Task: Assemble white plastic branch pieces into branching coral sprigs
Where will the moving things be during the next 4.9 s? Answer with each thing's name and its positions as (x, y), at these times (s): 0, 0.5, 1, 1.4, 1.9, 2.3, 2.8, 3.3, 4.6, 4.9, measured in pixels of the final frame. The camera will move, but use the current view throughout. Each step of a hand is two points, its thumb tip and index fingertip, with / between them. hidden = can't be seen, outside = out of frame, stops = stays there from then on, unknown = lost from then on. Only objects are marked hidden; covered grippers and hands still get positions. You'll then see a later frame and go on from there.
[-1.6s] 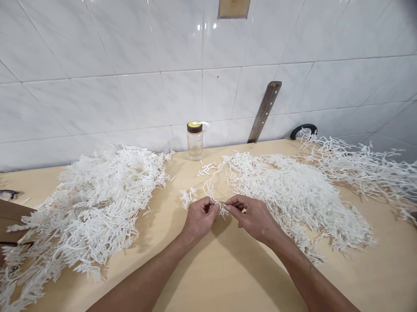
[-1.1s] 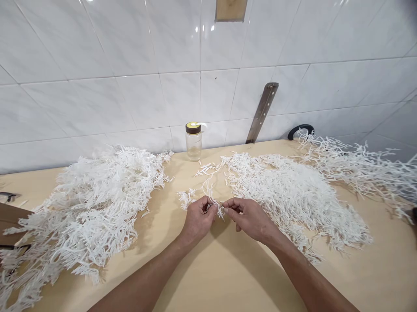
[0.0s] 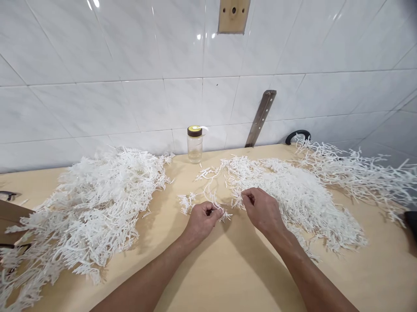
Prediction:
left hand: (222, 210)/(218, 218) (220, 203)/(217, 212) (221, 204)/(218, 213) (216, 207)/(215, 214) (214, 205)/(213, 213) (219, 199)/(216, 208) (220, 200)/(218, 211) (220, 201)/(216, 208) (220, 198)/(223, 207) (223, 201)/(226, 213)
right hand: (246, 196)/(243, 198) (221, 207)/(221, 212) (225, 208)/(222, 210) (225, 208)/(222, 212) (238, 199)/(237, 203) (227, 200)/(225, 208) (218, 207)/(218, 213) (219, 205)/(220, 212) (224, 201)/(223, 211) (219, 207)/(221, 216)

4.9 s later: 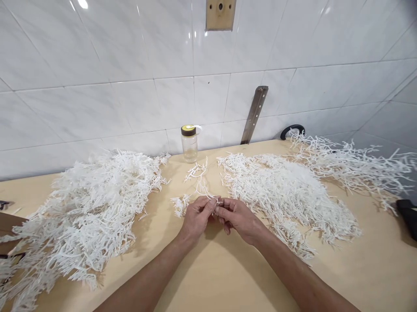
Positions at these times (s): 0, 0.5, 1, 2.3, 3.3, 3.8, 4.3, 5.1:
left hand: (218, 200)/(221, 211) (216, 200)/(211, 212) (213, 201)/(208, 212) stops
right hand: (214, 206)/(216, 215) (216, 210)/(218, 216) (215, 209)/(218, 217) (211, 209)/(216, 216) (211, 215)/(217, 219) (215, 213)/(216, 216) stops

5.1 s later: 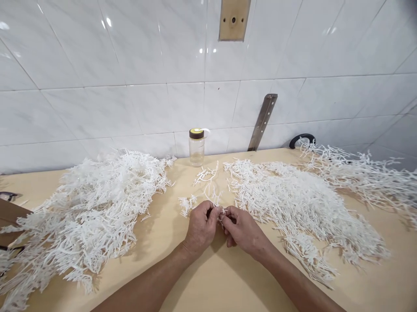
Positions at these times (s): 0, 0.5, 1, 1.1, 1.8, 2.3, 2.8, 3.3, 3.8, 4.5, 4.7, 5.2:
white plastic branching coral sprig: (208, 196) (208, 196) (199, 192) (200, 192) (203, 194) (204, 193) (205, 192) (208, 195) (206, 194) (192, 188) (196, 190) (205, 200)
left hand: (220, 207)/(215, 219) (220, 209)/(218, 217) (214, 199)/(210, 206) (216, 199)/(212, 208) (222, 203)/(219, 209) (224, 203)/(219, 209) (223, 204)/(218, 209) (224, 212)/(225, 214) (221, 210)/(228, 209) (198, 190)/(196, 193) (203, 194)/(200, 195) (218, 199)/(211, 203)
right hand: (220, 216)/(225, 223) (219, 215)/(225, 224) (220, 212)/(221, 219) (224, 209)/(225, 215) (219, 210)/(218, 223) (221, 212)/(223, 224) (234, 204)/(235, 212) (253, 192)/(250, 191) (233, 205)/(235, 215) (214, 221)/(207, 222) (228, 207)/(221, 200) (230, 203)/(225, 202)

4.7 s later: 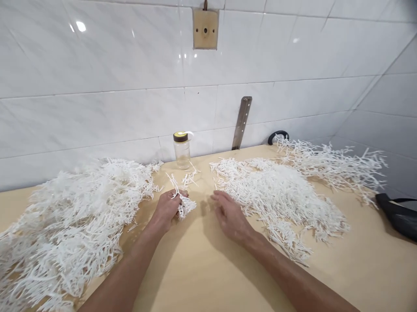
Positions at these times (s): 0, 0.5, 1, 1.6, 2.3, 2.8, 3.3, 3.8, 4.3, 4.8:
white plastic branching coral sprig: (182, 193) (192, 203) (189, 205) (194, 205) (199, 204) (201, 201) (201, 199) (203, 201) (208, 198) (209, 199)
left hand: (190, 197)/(186, 198) (203, 200)/(197, 205) (203, 200)/(197, 207) (201, 201)/(198, 208) (209, 207)/(204, 217) (207, 208)/(206, 215) (200, 201)/(203, 207) (201, 209)/(200, 205) (206, 209)/(203, 191) (205, 221)/(216, 209)
right hand: (214, 207)/(207, 200) (215, 203)/(211, 202) (215, 206)/(213, 197) (209, 210)/(211, 218) (213, 204)/(212, 205) (214, 201)/(217, 211) (212, 204)/(215, 211) (212, 207)/(217, 215) (214, 202)/(220, 212) (215, 202)/(221, 212)

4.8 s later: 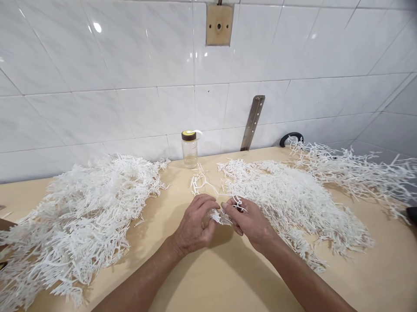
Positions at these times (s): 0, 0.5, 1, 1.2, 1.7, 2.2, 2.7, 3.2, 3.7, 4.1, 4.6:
white plastic branching coral sprig: (217, 198) (217, 198) (218, 197) (220, 197) (222, 202) (222, 202) (220, 206) (221, 207) (222, 206) (224, 205) (220, 208)
left hand: (211, 221)/(224, 210) (216, 213)/(222, 209) (222, 217)/(224, 215) (225, 213)/(223, 212) (220, 209)/(215, 210) (219, 205)/(210, 211) (221, 213)/(215, 213) (221, 217)/(216, 214) (221, 212)/(216, 211) (222, 212)/(217, 211) (215, 217)/(219, 219)
right hand: (223, 202)/(229, 213) (223, 202)/(229, 212) (222, 204)/(226, 212) (222, 205)/(226, 213) (218, 209)/(225, 215) (217, 212)/(216, 212) (216, 215)/(222, 218) (221, 213)/(219, 214) (220, 215)/(222, 217) (219, 216)/(222, 219) (226, 218)/(225, 221)

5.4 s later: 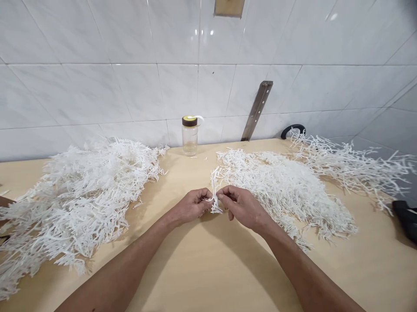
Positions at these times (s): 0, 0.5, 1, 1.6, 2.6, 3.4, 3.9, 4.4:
white plastic branching coral sprig: (216, 192) (217, 193) (214, 193) (215, 193) (212, 190) (205, 190) stops
left hand: (219, 202)/(212, 205) (219, 202)/(213, 206) (219, 199)/(211, 204) (219, 203)/(212, 207) (216, 197)/(208, 203) (210, 195)/(208, 203) stops
right hand: (220, 197)/(218, 201) (220, 199)/(219, 204) (218, 200)/(216, 204) (238, 187)/(236, 190) (217, 198)/(214, 202) (215, 198)/(213, 201) (214, 198)/(212, 200) (221, 192)/(220, 197)

